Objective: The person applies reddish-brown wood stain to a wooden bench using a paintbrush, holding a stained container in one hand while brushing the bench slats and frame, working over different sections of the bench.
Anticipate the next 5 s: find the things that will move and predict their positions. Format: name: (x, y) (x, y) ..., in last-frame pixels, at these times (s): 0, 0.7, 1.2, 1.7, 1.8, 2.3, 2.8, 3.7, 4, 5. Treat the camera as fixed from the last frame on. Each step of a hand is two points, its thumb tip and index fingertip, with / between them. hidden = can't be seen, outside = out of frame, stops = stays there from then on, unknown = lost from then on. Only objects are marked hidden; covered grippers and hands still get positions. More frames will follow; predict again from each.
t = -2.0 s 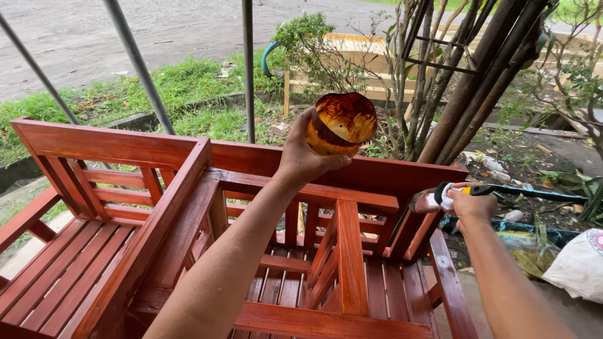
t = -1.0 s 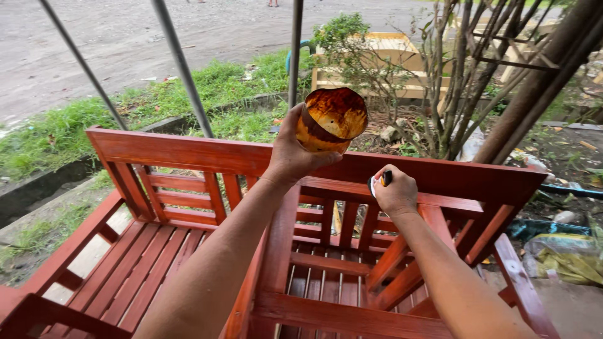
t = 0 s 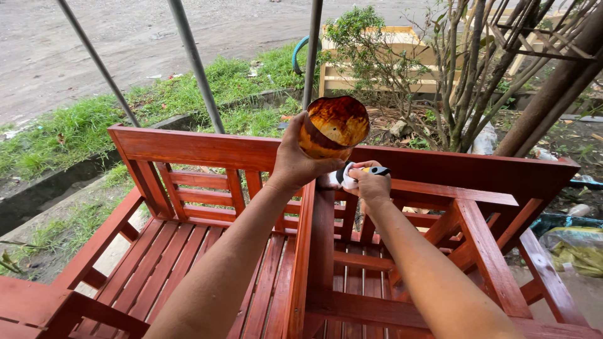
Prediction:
stained amber plastic container: (334, 128) (359, 134) (354, 128) (333, 116) (329, 115) (321, 114) (323, 116) (357, 130) (357, 132) (331, 118)
paintbrush with black and yellow handle: (349, 176) (352, 233) (357, 248) (352, 187) (351, 182) (351, 182) (347, 165) (348, 232) (352, 254) (353, 180)
left hand: (343, 163)/(315, 114) (372, 173)/(335, 118) (369, 169)/(328, 113) (345, 153)/(310, 102) (341, 150)/(307, 101) (332, 148)/(302, 102) (334, 150)/(303, 104) (369, 168)/(331, 115) (371, 171)/(332, 116) (341, 154)/(308, 106)
right hand: (350, 170)/(355, 167) (353, 230)/(357, 221) (367, 247)/(367, 237) (355, 185)/(356, 179) (355, 178)/(356, 173) (351, 181)/(352, 179) (348, 159)/(356, 157) (354, 227)/(355, 220) (366, 252)/(363, 240) (356, 182)/(357, 176)

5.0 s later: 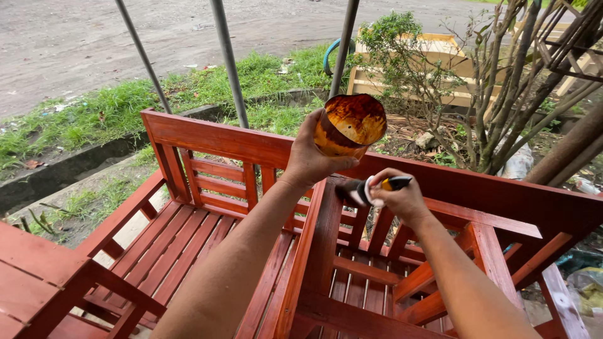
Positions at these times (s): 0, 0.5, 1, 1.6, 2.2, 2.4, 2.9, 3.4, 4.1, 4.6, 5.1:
stained amber plastic container: (351, 126) (351, 125) (376, 126) (429, 141) (384, 136) (366, 138) (402, 138) (427, 144) (422, 144) (424, 142) (434, 145)
paintbrush with black and yellow handle: (367, 190) (374, 167) (427, 190) (512, 207) (358, 221) (357, 212) (401, 217) (451, 233) (452, 225) (453, 219) hidden
left hand: (357, 163)/(329, 111) (357, 162)/(331, 109) (382, 164)/(357, 109) (433, 183)/(407, 123) (394, 178)/(361, 120) (379, 177)/(344, 120) (409, 178)/(381, 122) (432, 184)/(406, 125) (427, 185)/(401, 126) (430, 180)/(401, 124) (438, 187)/(411, 126)
right hand: (370, 193)/(372, 187) (379, 162)/(389, 158) (427, 183)/(436, 178) (511, 205)/(517, 199) (371, 242)/(370, 244) (364, 233)/(366, 235) (405, 247)/(406, 248) (448, 252)/(446, 256) (435, 238)/(431, 236) (432, 235)/(428, 228) (445, 216)/(435, 216)

